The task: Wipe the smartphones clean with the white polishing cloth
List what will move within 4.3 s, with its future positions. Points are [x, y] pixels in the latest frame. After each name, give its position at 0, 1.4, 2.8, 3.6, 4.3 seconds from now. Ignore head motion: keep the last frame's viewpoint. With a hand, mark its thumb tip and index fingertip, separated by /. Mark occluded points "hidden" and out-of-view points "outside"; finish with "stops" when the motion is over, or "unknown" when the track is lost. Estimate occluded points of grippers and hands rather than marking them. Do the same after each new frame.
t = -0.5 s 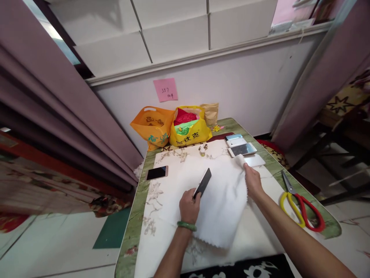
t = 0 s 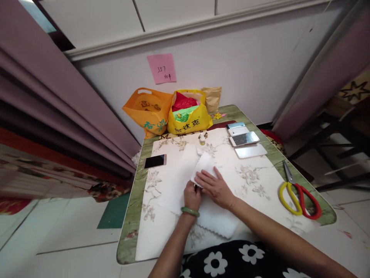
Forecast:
white smartphone with black screen: [197, 187] [199, 175] [198, 183] [200, 183] [200, 186]
white polishing cloth: [209, 202] [214, 195] [216, 196] [212, 202] [214, 207]
left hand: [200, 185]/[201, 180] [199, 176]/[200, 175] [190, 170]/[201, 170] [192, 170]/[202, 165] [192, 170]/[203, 167]
right hand: [204, 187]/[196, 178] [239, 157]/[232, 162] [243, 161]/[244, 173] [200, 179]/[197, 166] [200, 181]/[194, 174]

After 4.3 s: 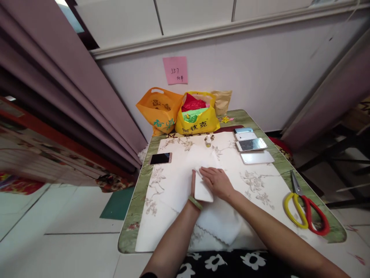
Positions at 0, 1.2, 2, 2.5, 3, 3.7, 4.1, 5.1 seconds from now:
white smartphone with black screen: [203, 186] [202, 183] [202, 184] [202, 184] [198, 183] [201, 183] [203, 179] [203, 177]
white polishing cloth: [216, 208] [217, 205] [212, 196] [216, 207] [209, 195] [215, 203] [221, 195] [216, 202]
right hand: [204, 181]/[198, 173] [216, 177]/[212, 174] [198, 200]/[190, 183] [198, 176]/[198, 163] [197, 213]/[190, 187] [209, 168]/[205, 164] [244, 163]/[243, 170] [208, 179]/[205, 177]

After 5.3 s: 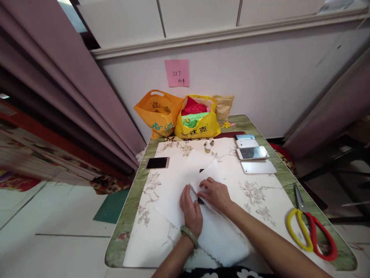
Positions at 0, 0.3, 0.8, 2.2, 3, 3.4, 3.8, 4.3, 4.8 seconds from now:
white smartphone with black screen: [201, 188] [204, 188] [205, 191] [195, 196] [201, 191] [203, 192] [203, 192] [204, 191] [198, 200]
white polishing cloth: [214, 218] [215, 211] [215, 215] [204, 218] [203, 209] [206, 217] [208, 215] [207, 213] [203, 212]
left hand: [195, 201]/[189, 187] [205, 202]/[193, 187] [205, 209]/[193, 186] [201, 207]/[192, 194] [198, 206]/[193, 197] [200, 207]/[194, 197] [204, 207]/[194, 196] [201, 207]/[194, 196] [194, 211]/[194, 196]
right hand: [199, 192]/[201, 188] [207, 174]/[210, 175] [218, 172]/[218, 170] [197, 198]/[199, 199] [207, 174]/[209, 175] [206, 188]/[209, 189] [211, 190]/[214, 192] [210, 186]/[212, 188] [199, 190]/[202, 190]

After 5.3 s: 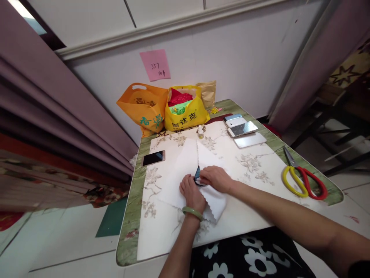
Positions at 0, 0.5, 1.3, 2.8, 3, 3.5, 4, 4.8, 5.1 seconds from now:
white polishing cloth: [206, 192] [205, 191] [207, 188] [215, 198] [215, 197] [214, 200] [213, 195] [211, 191] [214, 199]
left hand: [196, 193]/[196, 179] [198, 192]/[196, 179] [198, 193]/[196, 179] [207, 188]/[195, 179] stops
right hand: [201, 176]/[204, 176] [199, 180]/[202, 179] [211, 169]/[210, 166] [204, 168]/[206, 166] [203, 164]/[207, 165] [200, 159]/[204, 158] [199, 156]/[204, 155] [203, 155]/[207, 153] [197, 176]/[202, 173]

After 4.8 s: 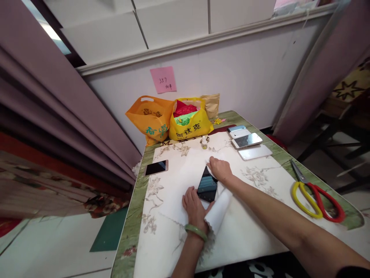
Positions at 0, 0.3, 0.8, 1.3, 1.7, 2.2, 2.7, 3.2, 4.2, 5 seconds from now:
white smartphone with black screen: [208, 185] [205, 191] [205, 192] [208, 185] [208, 185] [207, 186] [207, 185] [207, 187] [206, 190] [206, 185]
white polishing cloth: [216, 205] [219, 214] [218, 212] [215, 208] [217, 206] [219, 211] [220, 210] [220, 206] [222, 215] [219, 208]
right hand: [208, 165]/[211, 164] [202, 187]/[206, 185] [202, 185]/[206, 183] [206, 170]/[209, 169] [207, 169]/[210, 168] [205, 176]/[209, 174] [213, 181]/[214, 177] [244, 240]/[244, 236] [204, 182]/[208, 181] [206, 166]/[210, 168]

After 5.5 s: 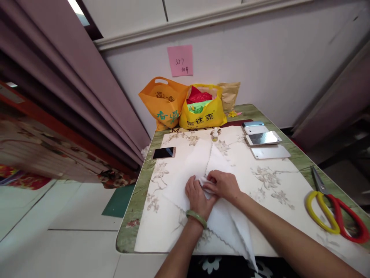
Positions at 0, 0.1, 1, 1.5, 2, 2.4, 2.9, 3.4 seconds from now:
white smartphone with black screen: [208, 184] [208, 186] [207, 177] [208, 177] [208, 175] [212, 175] [214, 173] [217, 174]
white polishing cloth: [219, 208] [220, 207] [220, 207] [222, 209] [225, 210] [223, 203] [223, 201] [221, 196]
left hand: [216, 192]/[202, 182] [216, 193]/[203, 182] [218, 191]/[204, 181] [217, 193]/[204, 182] [216, 193]/[204, 183] [217, 192]/[203, 181] [214, 182]/[206, 175] [221, 182]/[209, 170]
right hand: [205, 181]/[210, 179] [204, 180]/[210, 179] [208, 187]/[214, 185] [214, 188]/[219, 186] [212, 188]/[217, 182] [217, 158]/[223, 160] [223, 156]/[227, 159] [224, 157]/[226, 160]

